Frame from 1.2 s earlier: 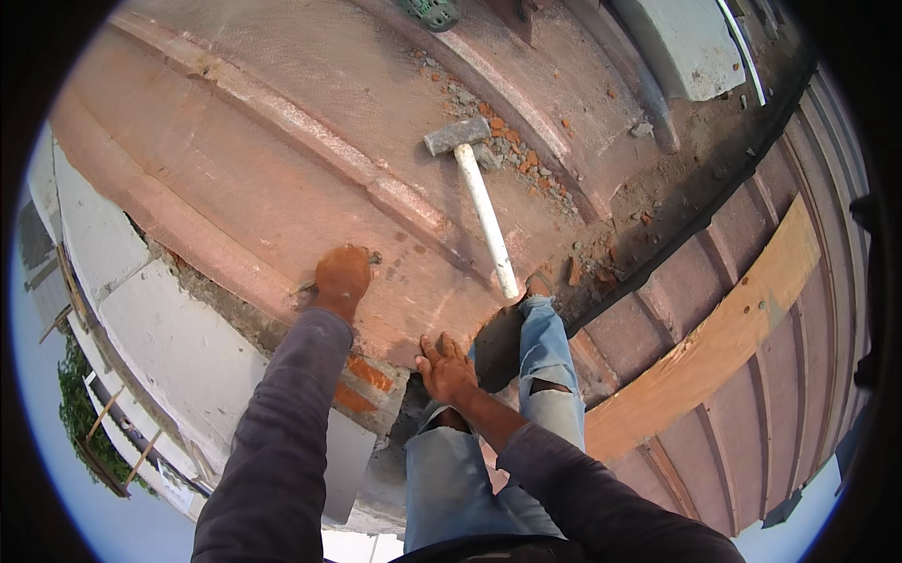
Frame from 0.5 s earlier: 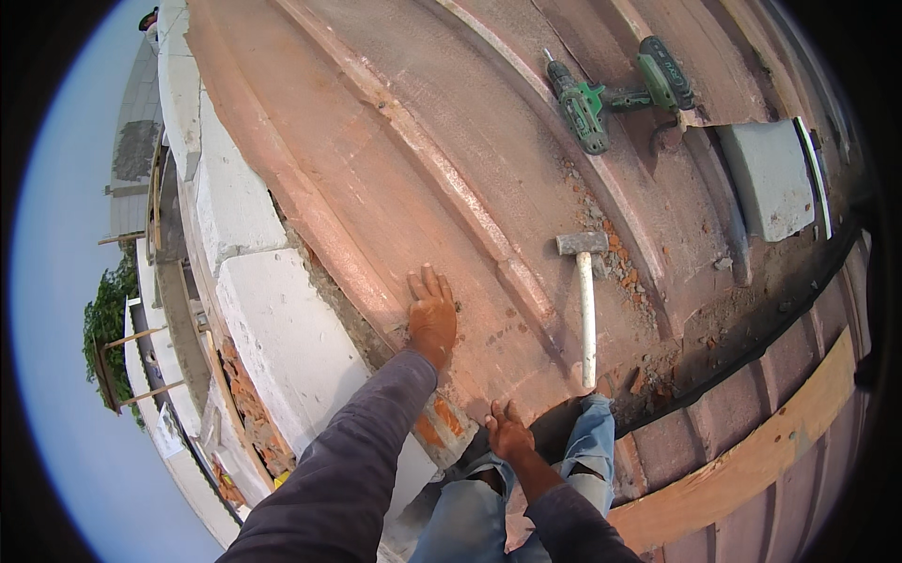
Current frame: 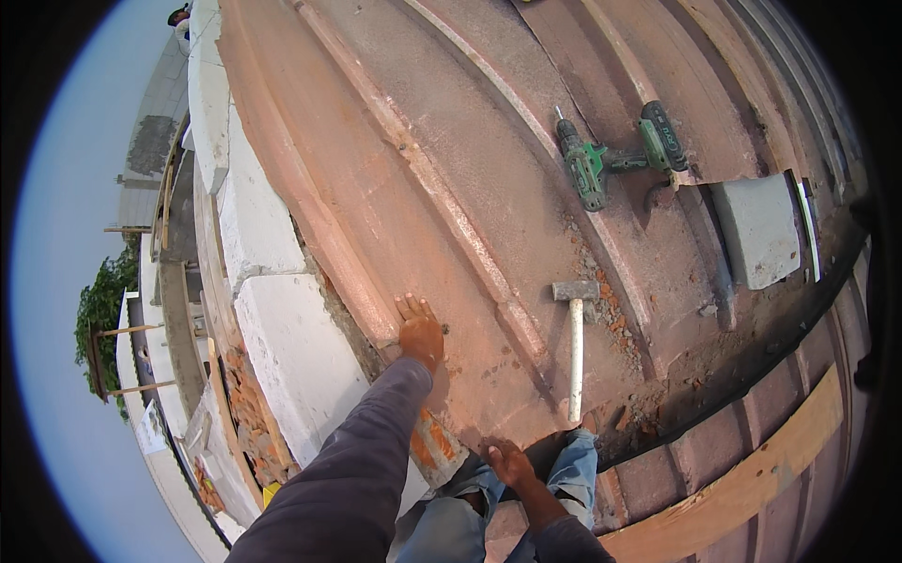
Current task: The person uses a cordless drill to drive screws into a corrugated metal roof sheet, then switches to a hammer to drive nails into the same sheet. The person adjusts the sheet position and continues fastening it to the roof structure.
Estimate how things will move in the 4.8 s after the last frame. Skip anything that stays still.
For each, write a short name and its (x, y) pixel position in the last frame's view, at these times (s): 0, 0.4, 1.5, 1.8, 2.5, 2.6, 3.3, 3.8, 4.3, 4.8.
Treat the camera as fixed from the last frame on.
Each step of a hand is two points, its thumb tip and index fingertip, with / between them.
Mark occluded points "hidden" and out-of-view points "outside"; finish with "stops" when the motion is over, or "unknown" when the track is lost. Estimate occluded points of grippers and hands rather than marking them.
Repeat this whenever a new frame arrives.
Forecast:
orange-handled tin snips: hidden hidden (324, 453) (324, 453) (324, 453) (324, 453) (324, 453) (324, 453) (340, 440) outside
left hand: (430, 336)/(420, 298) (460, 343)/(449, 326) (431, 559)/(433, 546) outside outside outside (402, 540)/(411, 537) (360, 441)/(343, 423) (363, 427)/(359, 423) (437, 559)/(444, 557)
right hand: (492, 452)/(498, 440) (596, 526)/(598, 519) (614, 457)/(614, 462) (614, 437)/(611, 452) (613, 455)/(617, 448) (611, 480)/(615, 472) (613, 503)/(612, 492) outside outside outside/(536, 532)

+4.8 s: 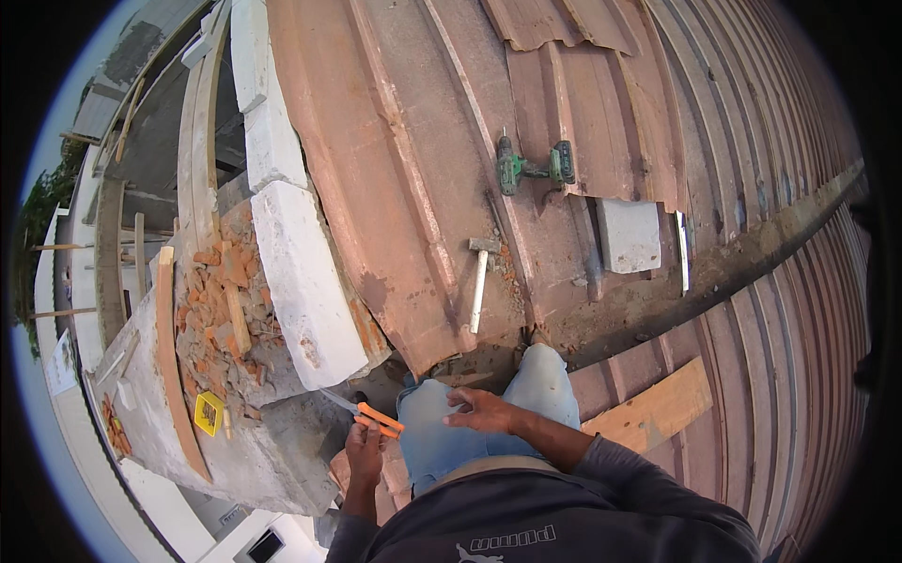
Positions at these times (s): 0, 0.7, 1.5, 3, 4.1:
orange-handled tin snips: (362, 412) (467, 414) (502, 399) (496, 399) (466, 385)
left hand: (371, 425)/(375, 427) (385, 337)/(381, 312) (481, 421)/(492, 432) (498, 424)/(493, 419) (409, 390)/(398, 397)
right hand: (447, 418)/(448, 397) (462, 436)/(471, 433) (486, 418)/(487, 424) (483, 404)/(479, 410) (455, 400)/(459, 404)

